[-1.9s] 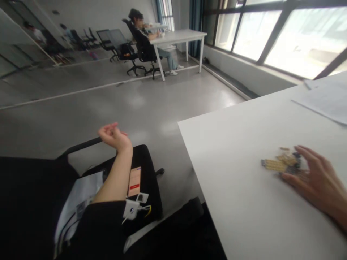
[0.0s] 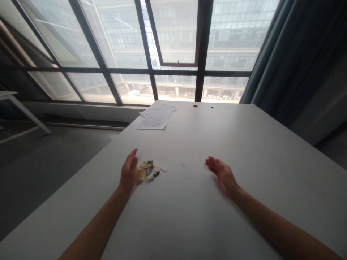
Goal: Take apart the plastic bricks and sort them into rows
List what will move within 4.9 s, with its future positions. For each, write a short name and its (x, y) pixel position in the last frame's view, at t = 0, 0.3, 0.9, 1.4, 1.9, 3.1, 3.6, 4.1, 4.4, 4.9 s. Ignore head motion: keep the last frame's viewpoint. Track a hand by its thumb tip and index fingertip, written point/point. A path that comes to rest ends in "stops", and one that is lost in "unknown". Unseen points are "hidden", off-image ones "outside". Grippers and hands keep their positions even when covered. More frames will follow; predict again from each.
pile of small plastic bricks: (149, 172) (149, 172) (149, 172) (156, 170) (211, 165) (205, 158) stops
wide tan brick plate: hidden hidden hidden hidden hidden hidden (195, 157) (198, 165) (199, 167) (198, 168)
left hand: (134, 157)/(139, 148) (170, 206)/(179, 158) (195, 225)/(205, 194) (156, 181)/(156, 159) (206, 173)/(209, 159) (196, 159)/(192, 160) (196, 157)/(195, 158) (194, 167)/(193, 166) (196, 170)/(195, 170) (196, 173)/(199, 163)
right hand: (218, 159)/(208, 160) (276, 206)/(247, 165) (232, 229)/(220, 199) (169, 197)/(172, 168) (209, 180)/(208, 162) (207, 167)/(208, 153) (211, 163)/(211, 154) (202, 168)/(202, 166) (204, 170)/(203, 169) (198, 174)/(200, 173)

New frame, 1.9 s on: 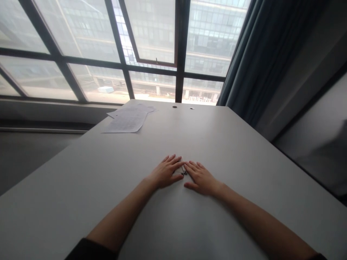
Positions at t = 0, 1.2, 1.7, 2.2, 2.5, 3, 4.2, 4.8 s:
pile of small plastic bricks: (184, 170) (179, 163) stops
wide tan brick plate: hidden hidden (170, 162) (171, 172) (172, 174) (170, 176) (162, 182) (154, 186)
left hand: (182, 177)/(185, 163) (171, 164)/(168, 165) (172, 162)/(170, 162) (168, 173)/(167, 173) (169, 178)/(168, 177) (169, 180)/(172, 169) (164, 188)/(164, 175) (156, 194)/(158, 179)
right hand: (184, 185)/(184, 165) (183, 171)/(185, 157) (186, 167)/(187, 158) (176, 174)/(176, 172) (178, 176)/(177, 175) (171, 182)/(174, 179) (174, 182)/(173, 178) (176, 180)/(170, 175)

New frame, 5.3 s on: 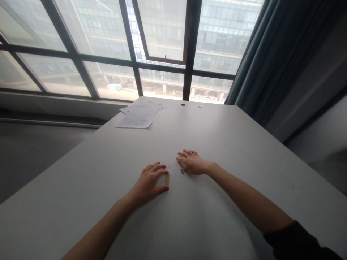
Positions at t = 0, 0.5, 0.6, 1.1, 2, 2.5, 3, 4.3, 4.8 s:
narrow tan brick strip: (181, 165) (177, 168) (176, 170) (174, 179) (171, 181) stops
narrow tan brick strip: hidden hidden hidden hidden hidden hidden hidden (183, 161) (178, 173)
left hand: (167, 187)/(169, 174) (171, 176)/(171, 166) (171, 175)/(173, 170) (171, 176)/(173, 176) (166, 186)/(168, 174) (168, 189)/(169, 175) (168, 191)/(169, 170) (170, 184)/(170, 168) (170, 175)/(172, 172)
right hand: (185, 169)/(176, 160) (182, 169)/(173, 165) (184, 170)/(174, 171) (176, 185)/(170, 172) (172, 188)/(172, 175) (173, 188)/(171, 176) (182, 173)/(180, 161) (182, 166)/(182, 159) (184, 168)/(178, 168)

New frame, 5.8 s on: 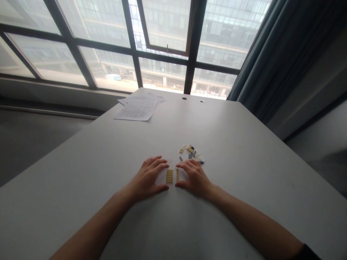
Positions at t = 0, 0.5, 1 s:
right hand: (175, 186)/(175, 167) (176, 184)/(175, 171) (183, 176)/(178, 175)

